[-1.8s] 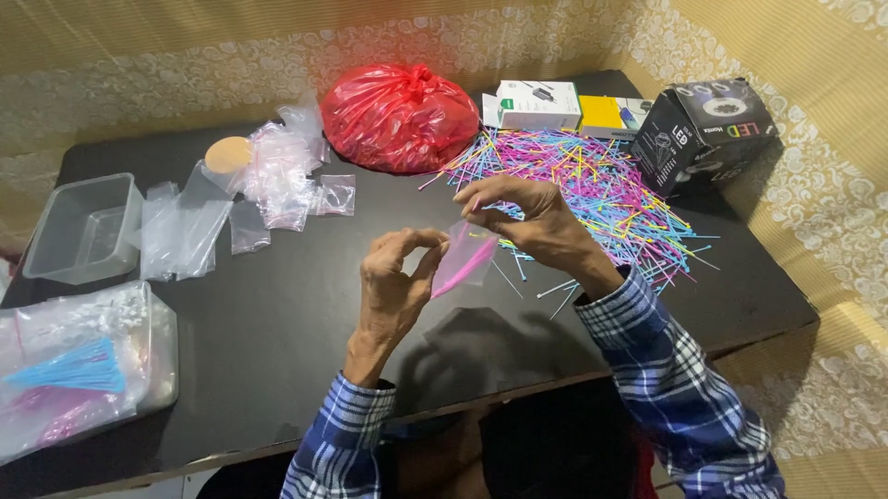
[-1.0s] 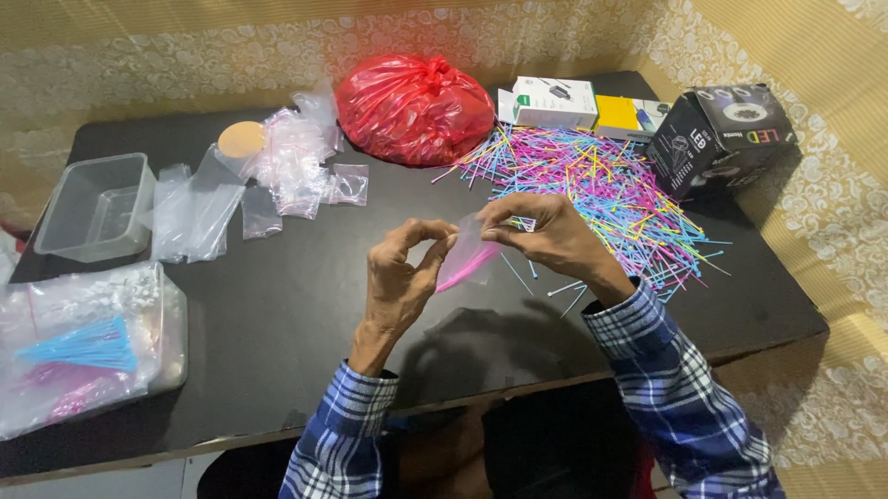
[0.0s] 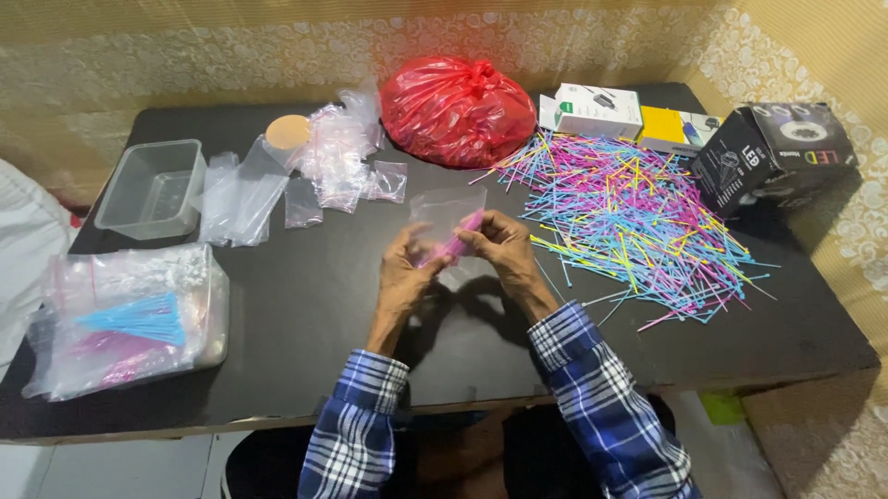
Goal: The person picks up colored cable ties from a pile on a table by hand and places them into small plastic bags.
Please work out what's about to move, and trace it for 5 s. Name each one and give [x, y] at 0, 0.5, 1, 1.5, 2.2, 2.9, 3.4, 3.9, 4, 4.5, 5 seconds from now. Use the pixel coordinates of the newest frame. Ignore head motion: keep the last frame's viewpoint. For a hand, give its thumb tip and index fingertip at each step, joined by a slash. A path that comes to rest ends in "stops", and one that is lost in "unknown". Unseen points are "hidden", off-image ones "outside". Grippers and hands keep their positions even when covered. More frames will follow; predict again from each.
clear plastic bag of pink cable ties: [450, 230] [440, 222] [429, 226] [427, 227] [420, 226] [410, 233] [411, 235] [371, 250] [335, 250] [156, 299] [145, 308]
left hand: [456, 261]/[432, 224] [447, 249]/[438, 239] [448, 261]/[436, 250] [439, 253]/[433, 249] [428, 252]/[416, 245] [416, 233]/[410, 231] [397, 224]/[394, 223] [328, 248]/[326, 254] [278, 264]/[280, 270] [100, 323]/[106, 330] [110, 333]/[94, 337]
right hand: [455, 232]/[460, 224] [445, 240]/[443, 240] [439, 245]/[440, 244] [434, 240]/[433, 251] [426, 245]/[427, 233] [425, 260]/[425, 240] [438, 259]/[438, 242] [415, 246]/[417, 228] [380, 247]/[381, 227] [202, 271]/[214, 248] [191, 312]/[178, 279]

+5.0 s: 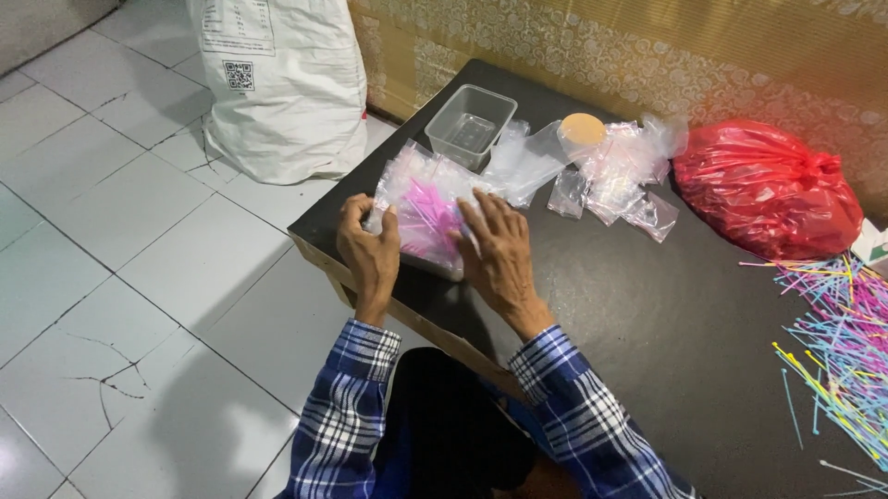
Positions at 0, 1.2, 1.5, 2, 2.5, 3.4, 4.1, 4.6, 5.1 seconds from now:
clear plastic bag of pink cable ties: [423, 208] [431, 215] [429, 214] [426, 215] [433, 220] [431, 221] [433, 214] [453, 227] [453, 227]
left hand: [391, 212]/[379, 208] [376, 179]/[387, 170] [368, 179]/[379, 172] [366, 178]/[379, 173] [410, 190]/[409, 175] [411, 191]/[408, 173] [382, 179]/[386, 164] [387, 199]/[380, 177] [540, 261]/[545, 246]
right hand: [452, 231]/[460, 201] [431, 242]/[450, 207] [428, 242]/[451, 201] [427, 248]/[451, 205] [424, 248]/[452, 208] [428, 226]/[454, 192] [425, 231]/[456, 185] [447, 225]/[477, 184] [531, 217]/[556, 192]

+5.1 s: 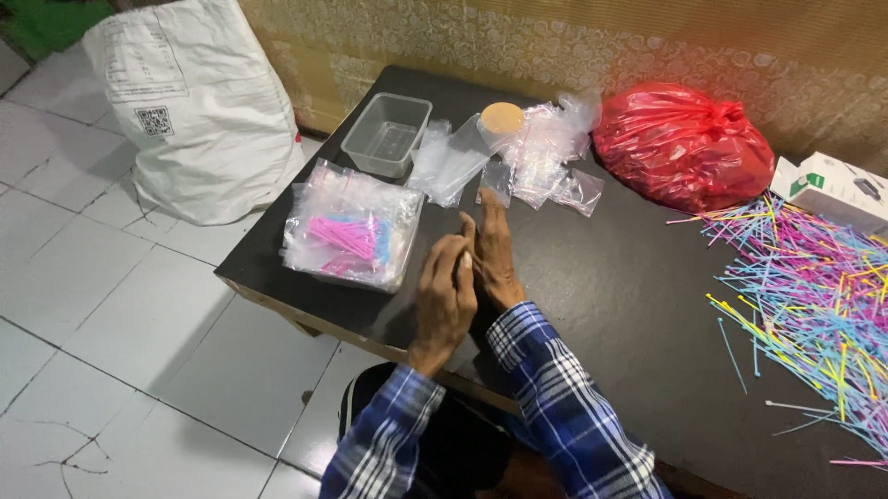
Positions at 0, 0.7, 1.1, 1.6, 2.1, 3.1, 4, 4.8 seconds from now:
small clear plastic bag: hidden hidden hidden hidden hidden [466, 176] [477, 193] [474, 210]
left hand: [465, 257]/[469, 241] [464, 242]/[458, 213] [456, 239]/[456, 212] [472, 240]/[473, 209] [474, 243]/[479, 214] [467, 234]/[467, 211] [476, 224]/[473, 231] [483, 231]/[449, 200]
right hand: [461, 214]/[479, 186] [452, 223]/[459, 169] [456, 213]/[457, 196] [489, 185]/[484, 181] [471, 196]/[481, 179] [493, 192]/[485, 177] [473, 221]/[476, 200] [483, 238]/[498, 202]

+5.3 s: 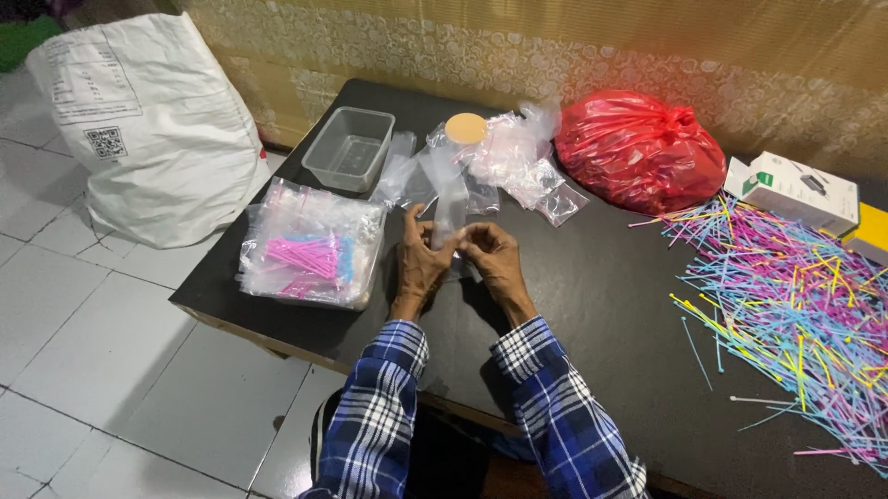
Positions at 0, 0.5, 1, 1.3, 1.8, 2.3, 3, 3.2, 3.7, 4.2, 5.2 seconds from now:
small clear plastic bag: [451, 216] [480, 241] [519, 260] [536, 274] [579, 266] [591, 260] [602, 283] [611, 292] [606, 318] [618, 322] [626, 336]
left hand: [461, 235]/[424, 205] [471, 253]/[478, 242] [501, 258]/[509, 250] [518, 253]/[514, 229] [607, 278]/[593, 262] [566, 250]/[569, 256] [584, 271]/[588, 239] [609, 311]/[622, 289] [575, 305]/[574, 312] [579, 322]/[578, 327] [604, 338]/[610, 331]
right hand: [453, 244]/[462, 227] [489, 223]/[493, 218] [536, 249]/[542, 230] [568, 259]/[568, 256] [587, 242]/[589, 262] [615, 271]/[630, 250] [627, 304]/[629, 294] [631, 312]/[630, 308] [624, 336]/[631, 338] [636, 338]/[637, 316] [653, 354]/[647, 342]

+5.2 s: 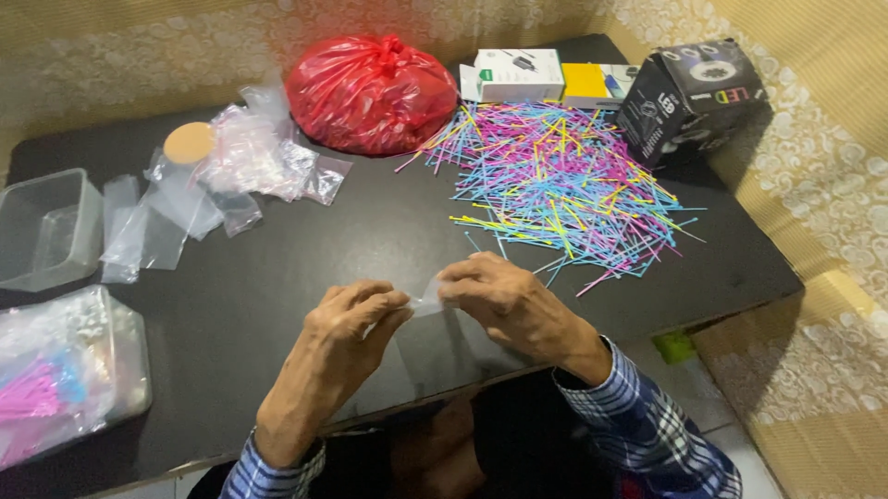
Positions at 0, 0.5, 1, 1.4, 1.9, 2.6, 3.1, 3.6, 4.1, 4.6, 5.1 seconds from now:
small clear plastic bag: [425, 301] [434, 302] [427, 287] [420, 279] [411, 280] [409, 284] [408, 276] stops
blue cable tie: hidden hidden hidden hidden hidden hidden [531, 199] [442, 228] [398, 286] stops
left hand: [407, 314]/[408, 306] [417, 317]/[407, 316] [409, 304]/[399, 307] [401, 296]/[392, 297] [391, 294]/[382, 295] [390, 292]/[380, 295] [392, 291]/[378, 295] [388, 291]/[387, 292] [390, 288]/[389, 292] [384, 287]/[382, 292] [379, 289]/[379, 295]
right hand: [455, 302]/[443, 297] [459, 310]/[445, 282] [477, 299]/[459, 268] [549, 196]/[541, 196] [559, 181]/[556, 176] [550, 214]/[548, 214] [533, 198]/[532, 196] [426, 246]/[427, 236] [419, 260]/[410, 251] [541, 214]/[533, 209] [529, 207]/[526, 200]

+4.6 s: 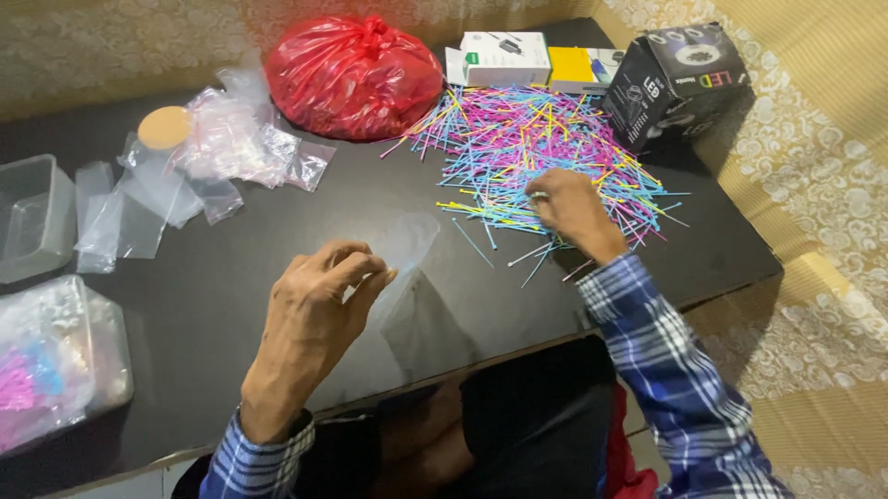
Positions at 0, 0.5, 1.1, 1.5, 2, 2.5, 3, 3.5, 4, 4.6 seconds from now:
blue cable tie: hidden hidden hidden hidden [553, 132] [432, 231] [403, 266] [407, 271] [399, 271] [400, 270]
right hand: [536, 200]/[528, 194] [525, 193]/[521, 186] [534, 154]/[531, 153] [525, 168]/[518, 175] [557, 129]/[561, 120] [453, 223]/[423, 216] [420, 238]/[412, 237] [501, 209]/[503, 199] [517, 202]/[511, 196] [512, 208]/[505, 202]

